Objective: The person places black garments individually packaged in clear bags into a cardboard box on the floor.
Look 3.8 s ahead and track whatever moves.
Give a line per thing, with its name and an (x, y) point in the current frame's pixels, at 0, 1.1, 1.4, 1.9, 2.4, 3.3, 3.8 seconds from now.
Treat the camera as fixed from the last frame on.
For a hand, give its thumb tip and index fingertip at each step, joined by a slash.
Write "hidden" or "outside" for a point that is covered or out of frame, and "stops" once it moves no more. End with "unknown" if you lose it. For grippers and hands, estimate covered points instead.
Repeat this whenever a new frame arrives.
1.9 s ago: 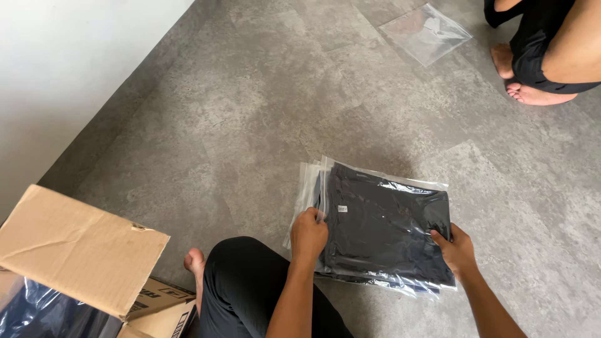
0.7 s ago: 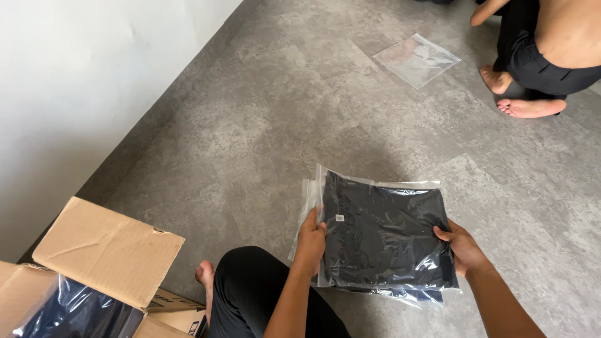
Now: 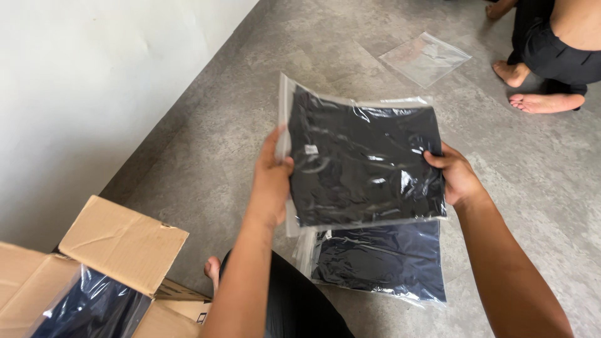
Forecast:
black garment in clear bag: (363, 161) (60, 330) outside outside outside outside outside
left hand: (291, 159)/(284, 129) outside outside outside outside outside outside
right hand: (421, 154)/(418, 141) (83, 251)/(59, 233) (38, 305)/(2, 268) (57, 332)/(11, 305) outside outside outside

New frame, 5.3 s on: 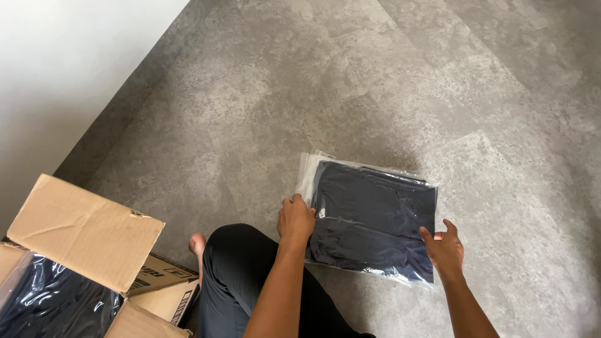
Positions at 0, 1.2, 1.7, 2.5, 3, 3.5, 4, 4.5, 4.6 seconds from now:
navy garment in clear bag: (372, 221) (375, 221) (361, 200) (73, 283) outside outside outside outside outside
left hand: (311, 209)/(296, 198) (309, 193)/(316, 177) (281, 184)/(292, 162) outside outside outside outside outside outside
right hand: (422, 231)/(447, 222) (422, 237)/(423, 219) (421, 205)/(419, 184) (214, 184)/(192, 149) (38, 262)/outside outside (12, 330)/(9, 314) outside outside

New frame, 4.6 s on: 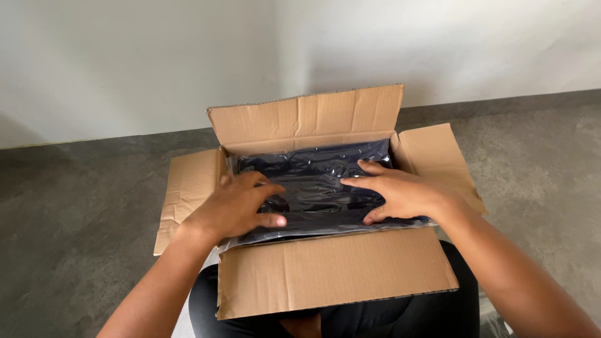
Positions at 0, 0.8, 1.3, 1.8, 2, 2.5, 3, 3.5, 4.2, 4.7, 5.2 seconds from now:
navy garment in clear bag: (312, 192) (310, 201) (310, 199) (310, 199) (309, 198) (293, 220) (300, 200) (337, 181) stops
left hand: (286, 220)/(282, 191) (291, 244)/(284, 181) (297, 234)/(283, 176) (283, 231)/(273, 209) (283, 229)/(274, 207) (277, 224)/(278, 227) (300, 203)/(302, 180) (446, 280)/(478, 247) outside/(550, 315) (525, 323)/(527, 319) (529, 317)/(535, 327)
right hand: (364, 227)/(349, 182) (355, 239)/(334, 175) (354, 234)/(333, 172) (352, 219)/(342, 180) (351, 218)/(342, 180) (339, 224)/(336, 202) (351, 201)/(344, 183) (493, 202)/(492, 188) outside outside outside

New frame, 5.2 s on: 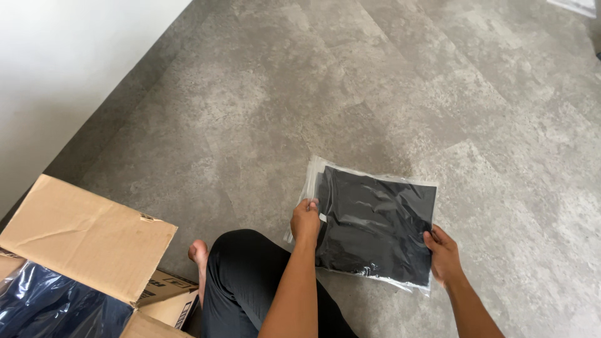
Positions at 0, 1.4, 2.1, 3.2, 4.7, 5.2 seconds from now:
black garment in clear bag: (376, 227) (377, 214) (267, 160) outside outside outside
left hand: (310, 204)/(319, 203) (308, 197)/(316, 181) (126, 166)/(120, 98) outside outside outside
right hand: (424, 233)/(421, 224) (434, 207)/(441, 196) (353, 124)/(342, 109) outside outside outside

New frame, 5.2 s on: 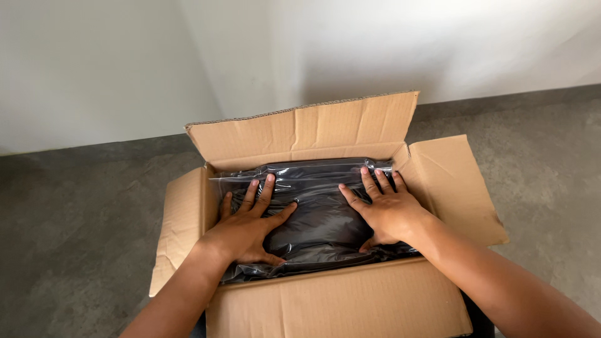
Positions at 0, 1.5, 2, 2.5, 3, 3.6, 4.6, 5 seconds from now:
black garment in clear bag: (315, 216) (314, 216) (392, 196) stops
left hand: (285, 269)/(293, 207) (272, 240)/(281, 202) (271, 222)/(282, 196) (211, 177)/(225, 164) unknown
right hand: (359, 257)/(342, 188) (363, 238)/(347, 199) (368, 241)/(350, 201) (433, 238)/(418, 214) outside outside outside outside

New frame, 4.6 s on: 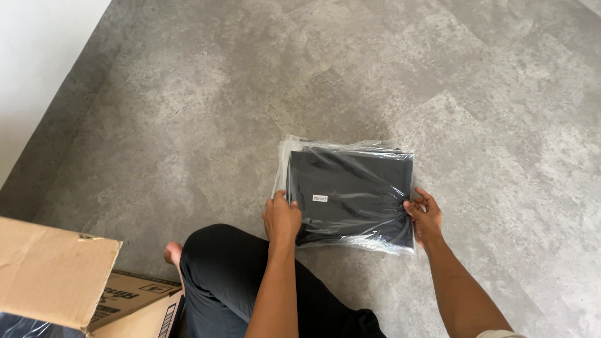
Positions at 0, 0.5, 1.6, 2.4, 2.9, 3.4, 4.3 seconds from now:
black garment in clear bag: (349, 197) (352, 201) (357, 204) (364, 204) (355, 187) (275, 187) outside
left hand: (293, 204)/(284, 195) (291, 203)/(282, 194) (296, 193)/(302, 202) (297, 201)/(300, 196) (286, 188)/(279, 176) (169, 226)/(168, 201) outside
right hand: (404, 203)/(417, 190) (407, 200)/(413, 201) (404, 204)/(400, 198) (416, 201)/(413, 189) (412, 179)/(413, 162) (349, 144)/(342, 134) outside

